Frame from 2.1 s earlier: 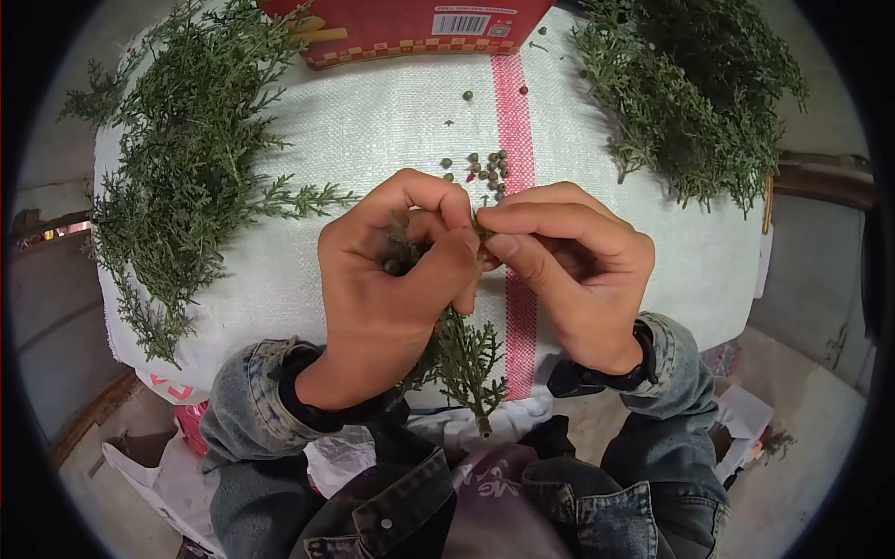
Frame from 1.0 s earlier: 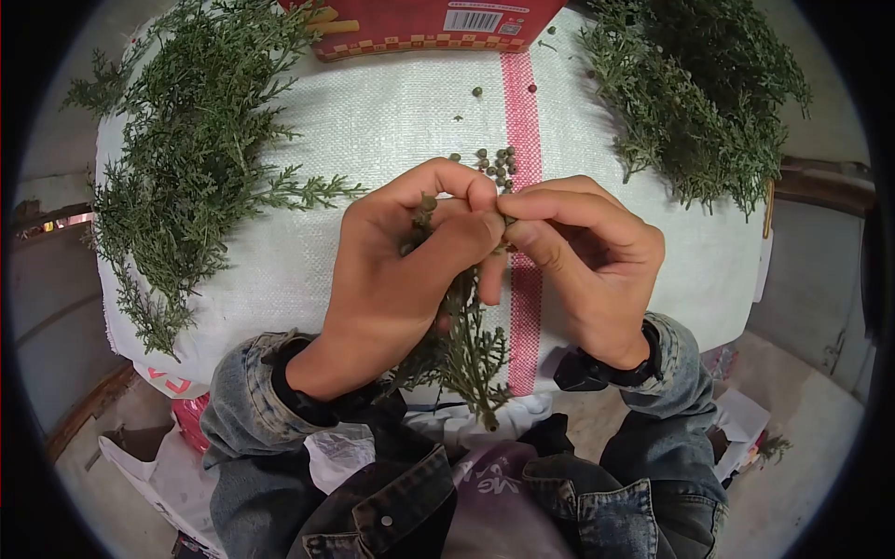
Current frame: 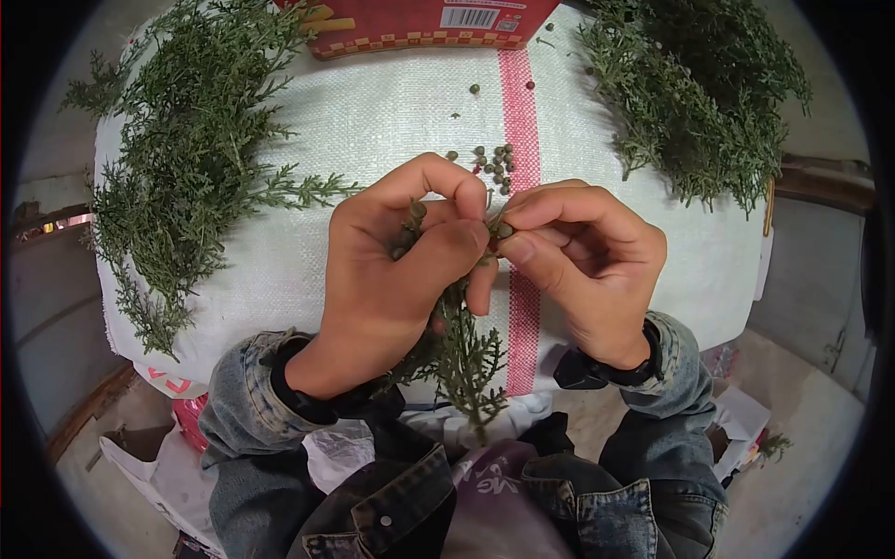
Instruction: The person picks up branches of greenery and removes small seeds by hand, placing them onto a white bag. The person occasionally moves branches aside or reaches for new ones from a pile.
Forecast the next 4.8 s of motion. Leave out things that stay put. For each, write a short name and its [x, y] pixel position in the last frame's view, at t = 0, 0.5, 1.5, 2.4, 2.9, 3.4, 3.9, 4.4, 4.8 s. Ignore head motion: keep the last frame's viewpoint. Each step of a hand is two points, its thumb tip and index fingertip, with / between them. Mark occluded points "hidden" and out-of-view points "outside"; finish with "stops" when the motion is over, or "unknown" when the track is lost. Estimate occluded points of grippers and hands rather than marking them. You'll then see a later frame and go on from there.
bunch of green cypress sprigs: [450, 340] [449, 344] [436, 363] [437, 426] [459, 408] [465, 400] [429, 362] [435, 370] [430, 371]
slender green cypress sprig: [301, 186] [301, 186] [301, 186] [280, 337] [587, 406] [560, 298] [764, 293] [588, 313] [566, 311]
left hand: [476, 223]/[476, 223] [482, 227]/[482, 227] [511, 280]/[479, 259] [545, 419]/[532, 400] [537, 336]/[535, 298] [552, 349]/[534, 295] [479, 228]/[458, 248] [501, 257]/[527, 211] [474, 235]/[509, 242]
right hand: [513, 250]/[516, 209] [509, 254]/[512, 210] [523, 221]/[518, 192] [374, 340]/[299, 264] [641, 427]/[609, 380] [570, 311]/[544, 240] [818, 187]/[785, 77] [552, 239]/[488, 163] [544, 254]/[486, 183]

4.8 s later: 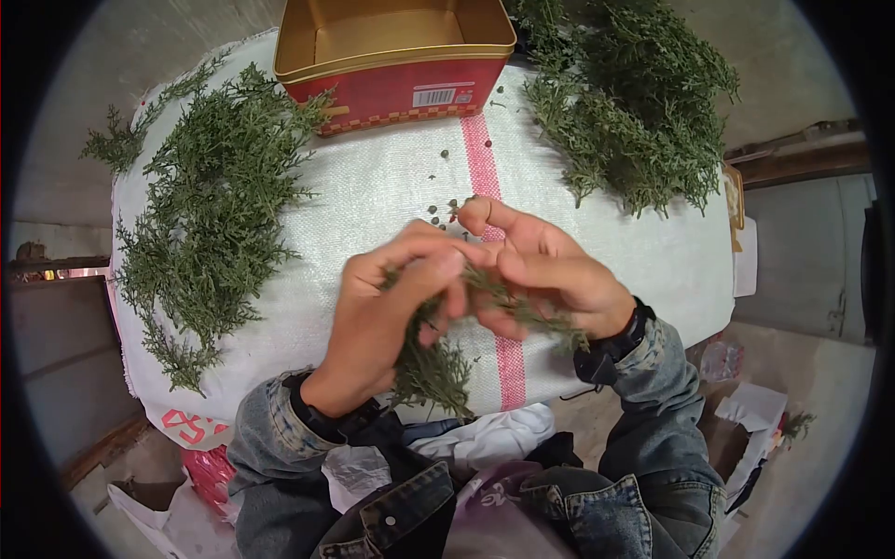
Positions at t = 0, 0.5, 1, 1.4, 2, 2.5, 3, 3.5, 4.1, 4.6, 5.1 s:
bunch of green cypress sprigs: [428, 359] [420, 364] [420, 351] [432, 350] [430, 342] stops
slender green cypress sprig: [522, 305] [457, 359] [461, 335] [478, 316] hidden hidden hidden hidden hidden hidden hidden
small round green seed: hidden hidden hidden [482, 202] [460, 243] [454, 250] [455, 255] [457, 251] [454, 254] [455, 250] [456, 238]
left hand: [447, 259]/[474, 262] [416, 241]/[439, 259] [426, 256]/[438, 248] [459, 257]/[456, 253] [454, 255]/[445, 259] [450, 259]/[439, 261] [449, 265]/[440, 265] [444, 254]/[445, 252] [437, 253]/[441, 249] [440, 254]/[443, 250] [441, 247]/[448, 244]
right hand: [494, 263]/[454, 224] [504, 203]/[495, 181] [495, 201]/[487, 187] [505, 202]/[495, 187] [479, 242]/[458, 232] [476, 253]/[457, 237] [472, 258]/[455, 243] [477, 254]/[461, 236] [468, 259]/[453, 241] [468, 256]/[454, 235] [469, 246]/[456, 224]

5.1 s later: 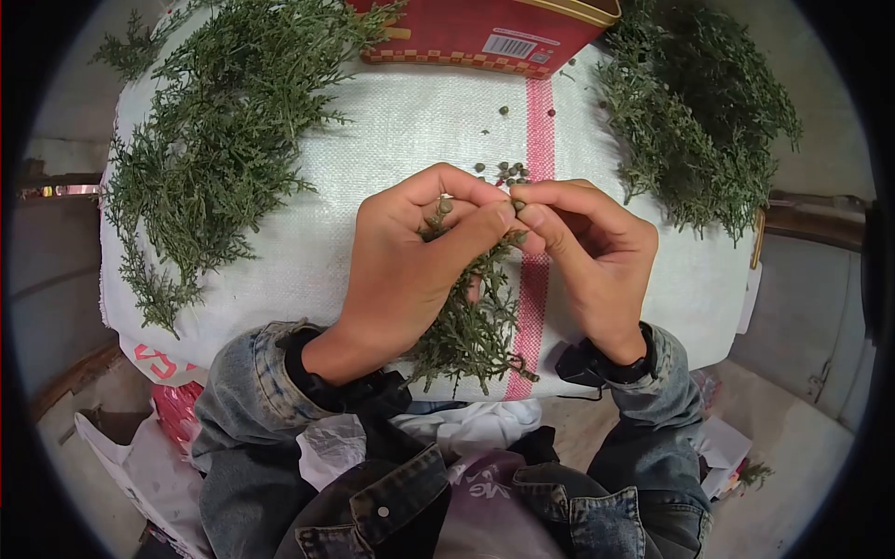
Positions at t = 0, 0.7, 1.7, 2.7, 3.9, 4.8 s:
bunch of green cypress sprigs: [467, 319] [458, 330] [442, 347] [443, 327] [446, 338] [444, 366]
slender green cypress sprig: hidden hidden hidden outside [696, 97] [544, 253]
left hand: [502, 213]/[508, 211] [493, 224]/[506, 223] [499, 221]/[509, 251] [454, 181]/[494, 184] [437, 133]/[485, 147] [485, 188]/[546, 223]
right hand: [531, 219]/[522, 189] [529, 205]/[513, 181] [286, 101]/[249, 94] outside [756, 153]/[748, 132] [612, 333]/[616, 370]

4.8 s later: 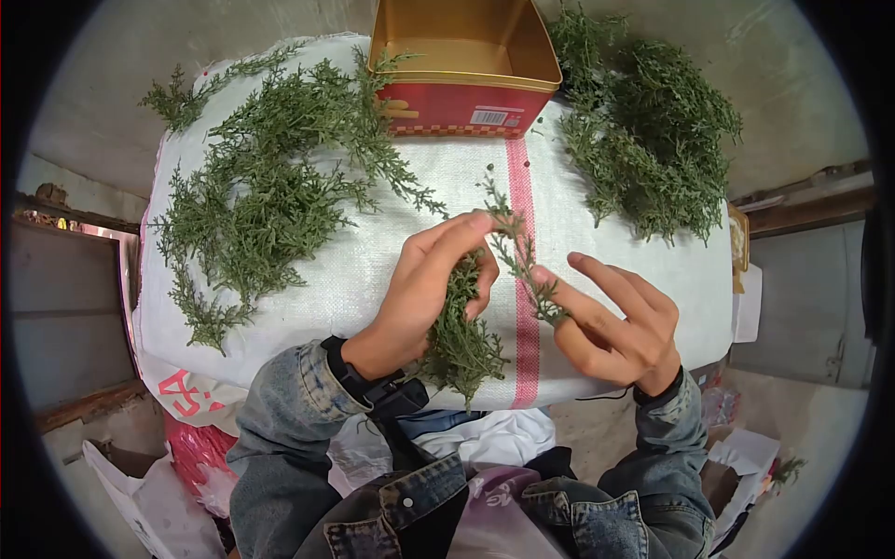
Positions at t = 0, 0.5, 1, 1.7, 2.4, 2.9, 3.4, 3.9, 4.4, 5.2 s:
bunch of green cypress sprigs: [459, 338] [460, 336] [474, 338] [473, 328] [472, 332] [477, 320] stops
slender green cypress sprig: [517, 252] [509, 297] hidden hidden hidden hidden hidden hidden hidden hidden
small round green seed: [489, 166] [489, 166] [489, 166] [489, 166] [492, 166] [517, 232] [507, 248] [506, 253] [514, 261] [510, 259]
left hand: [474, 213]/[519, 235] [481, 223]/[511, 242] [495, 239]/[519, 258] [493, 247]/[500, 256] [495, 256]/[497, 262] [495, 244]/[490, 253] [498, 257]/[493, 258] [497, 262]/[495, 261] [502, 265]/[501, 263] [499, 260]/[492, 266]
right hand: [577, 304]/[581, 322] [572, 364]/[569, 364] [532, 180]/[524, 164] [556, 179]/[549, 161] [508, 172]/[503, 155] [527, 231]/[514, 226] [516, 246]/[505, 234] [514, 255]/[505, 236] stops

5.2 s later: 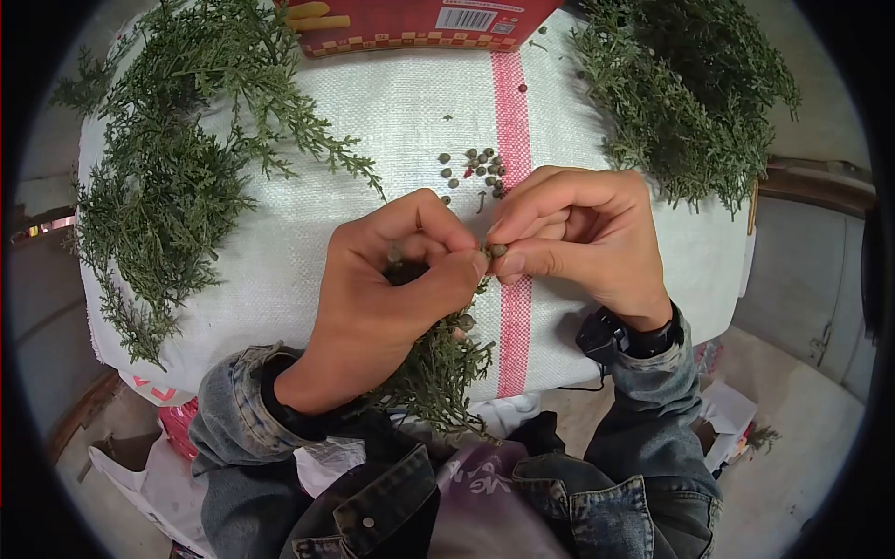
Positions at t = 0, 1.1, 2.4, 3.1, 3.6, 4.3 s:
left hand: [479, 258]/[467, 267] [471, 262]/[469, 265] [464, 256]/[469, 249] [464, 249]/[467, 246] [456, 237]/[460, 245] [456, 228]/[457, 238]
right hand: [510, 260]/[499, 225] [507, 286]/[512, 247] [494, 273]/[495, 243] [494, 272]/[494, 242] [491, 272]/[492, 236] [490, 271]/[491, 235]

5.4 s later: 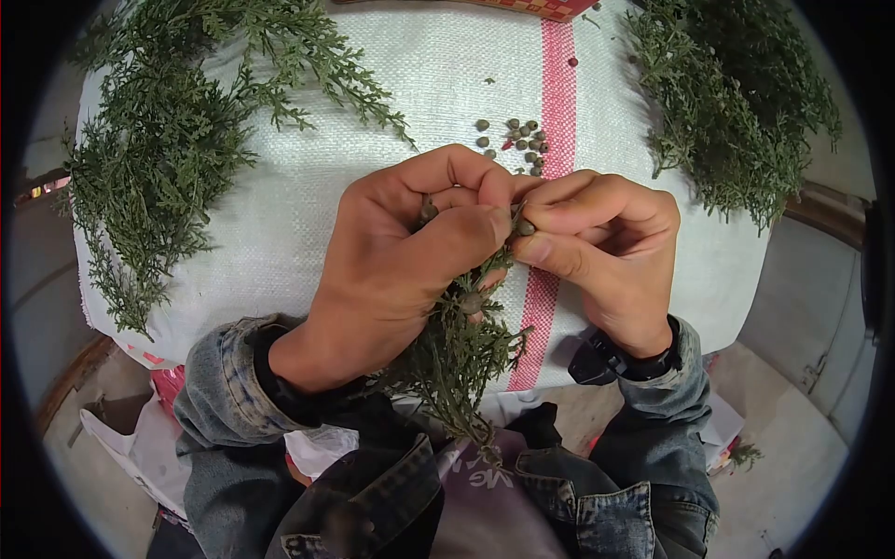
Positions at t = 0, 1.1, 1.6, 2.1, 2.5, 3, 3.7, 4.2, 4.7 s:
bunch of green cypress sprigs: [450, 352] [446, 338] [786, 180] hidden hidden hidden hidden hidden hidden
long green cypress sprig: [358, 88] [358, 88] [358, 88] [358, 88] [358, 88] outside [724, 313] [667, 238] [667, 238]
small green cypress sprig: hidden hidden hidden hidden hidden hidden [383, 213] [459, 269] [443, 282]
left hand: [503, 204]/[501, 212] [449, 245]/[438, 247] outside/[585, 0] [559, 308]/[580, 311] [539, 314]/[560, 322] [511, 275]/[547, 257] [328, 112]/[385, 115] [491, 163]/[517, 221] [475, 189]/[504, 246]
right hand: [528, 255]/[537, 216] [437, 463]/[490, 140] unknown

